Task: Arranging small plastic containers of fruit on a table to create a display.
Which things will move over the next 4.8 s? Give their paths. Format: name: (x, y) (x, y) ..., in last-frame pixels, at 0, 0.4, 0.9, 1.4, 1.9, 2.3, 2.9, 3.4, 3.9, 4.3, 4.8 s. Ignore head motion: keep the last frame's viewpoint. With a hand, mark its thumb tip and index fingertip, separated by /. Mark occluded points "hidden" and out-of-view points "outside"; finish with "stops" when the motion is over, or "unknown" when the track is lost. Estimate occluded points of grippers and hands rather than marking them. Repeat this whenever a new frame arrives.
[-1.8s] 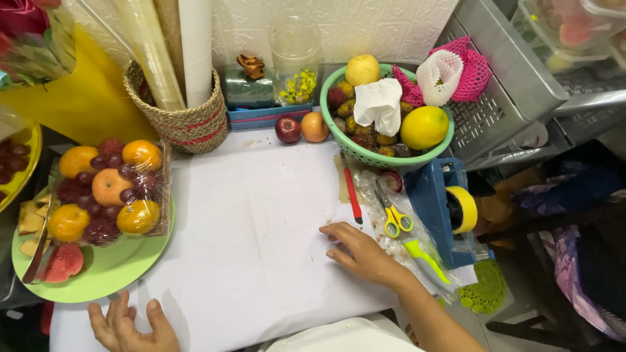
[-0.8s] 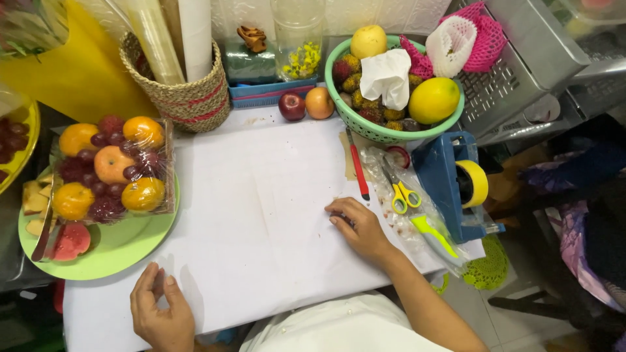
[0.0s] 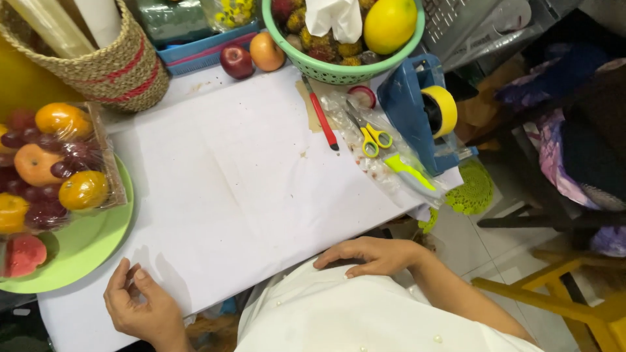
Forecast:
left hand: (135, 272)/(123, 263) (141, 269)/(131, 259) (145, 266)/(137, 255) (153, 266)/(145, 255) (154, 269)/(144, 257) (156, 269)/(148, 256) (161, 271)/(150, 256) (164, 269)/(155, 254) (168, 270)/(161, 254) (185, 272)/(180, 253) (205, 265)/(203, 251)
right hand: (345, 274)/(318, 264) (338, 253)/(323, 238) (317, 251)/(306, 240) (310, 247)/(301, 234) (310, 244)/(299, 232) (310, 244)/(299, 232) (311, 241)/(301, 230) (314, 239)/(304, 228) (312, 236)/(304, 227) (304, 230)/(306, 221) (309, 221)/(311, 212)

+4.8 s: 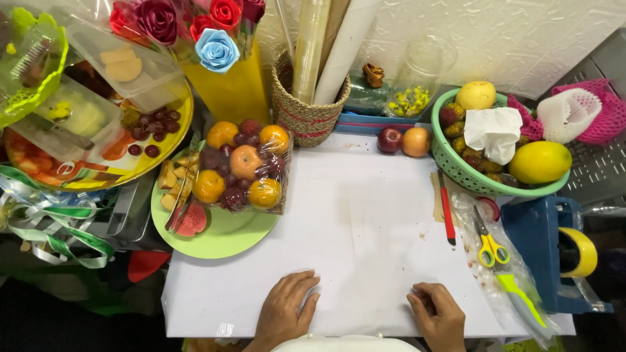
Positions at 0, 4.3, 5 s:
lime green lace-pattern plastic tray: hidden (590, 291) (370, 223)
left hand: (316, 294)/(317, 280) (322, 293)/(320, 276) (332, 284)/(314, 250)
right hand: (411, 296)/(415, 289) (624, 282)/(617, 304) (436, 243)/(434, 242)

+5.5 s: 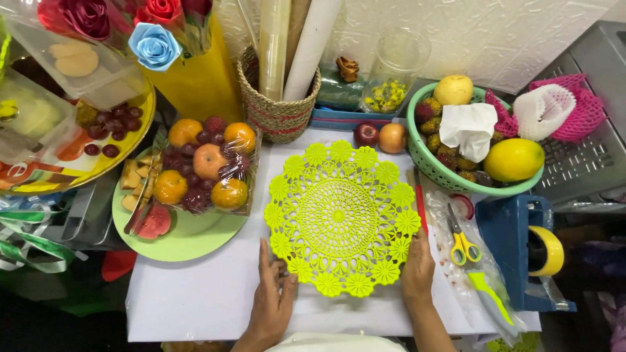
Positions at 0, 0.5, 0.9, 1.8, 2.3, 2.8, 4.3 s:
left hand: (292, 278)/(263, 244) (304, 281)/(263, 242) (310, 286)/(297, 255) (311, 290)/(287, 251) (316, 286)/(289, 246) (315, 281)/(278, 241) (292, 275)/(272, 242)
right hand: (417, 242)/(418, 223) (408, 238)/(415, 221) (412, 240)/(426, 218) (418, 240)/(424, 221) (414, 244)/(430, 219) (415, 243)/(428, 219) (431, 248)/(428, 221)

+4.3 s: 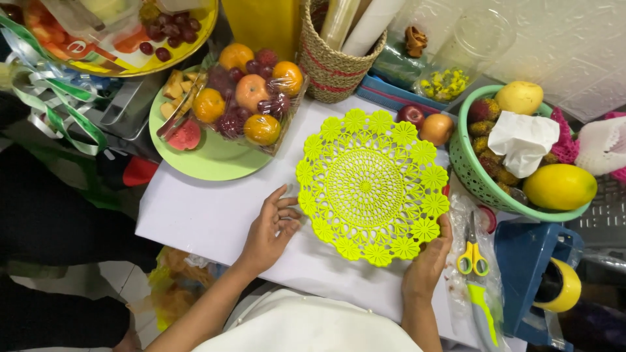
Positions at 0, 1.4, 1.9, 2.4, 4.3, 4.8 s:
left hand: (297, 223)/(286, 188) (291, 207)/(283, 175) (288, 205)/(287, 182) (286, 205)/(286, 182) (284, 205)/(283, 183) (291, 204)/(291, 182)
right hand: (442, 241)/(445, 217) (439, 250)/(451, 224) (415, 263)/(434, 247) (424, 270)/(435, 254) unknown

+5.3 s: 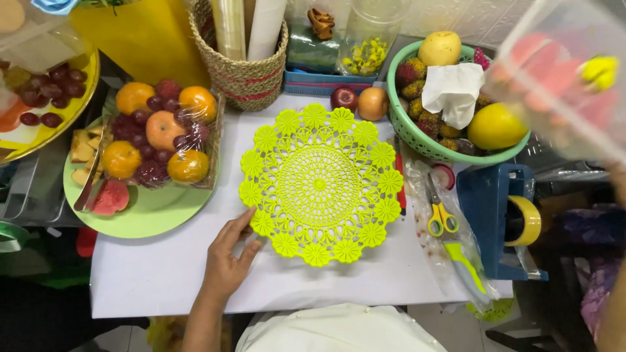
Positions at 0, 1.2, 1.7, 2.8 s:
clear container of pink fruit slices: (567, 76) (377, 183) stops
left hand: (258, 242)/(250, 210) (269, 251)/(259, 220) (268, 250)/(257, 217) (257, 247)/(245, 216)
right hand: outside/(624, 134) (424, 177)/(425, 181) (419, 177)/(426, 174) (475, 202)/(474, 194)

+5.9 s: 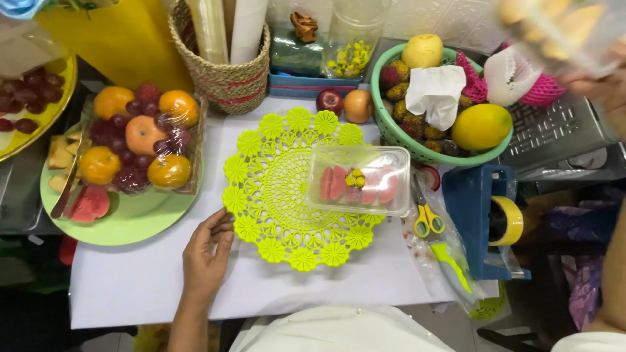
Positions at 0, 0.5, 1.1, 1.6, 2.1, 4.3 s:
clear container of pink fruit slices: (358, 180) (358, 180) (356, 187) (369, 189) (368, 190) (367, 198)
clear container of orange fruit slices: (560, 27) (336, 101) (319, 122) (316, 135) (312, 136) (321, 141)
left hand: (229, 233)/(221, 211) (294, 226)/(279, 193) (310, 228)/(306, 200) (319, 250)/(328, 220) (317, 240)/(320, 210) (311, 247)/(313, 213)
right hand: (580, 53)/(560, 27) (373, 105)/(374, 109) (355, 113)/(358, 115) (345, 112)/(340, 108) (338, 112)/(335, 108) unknown

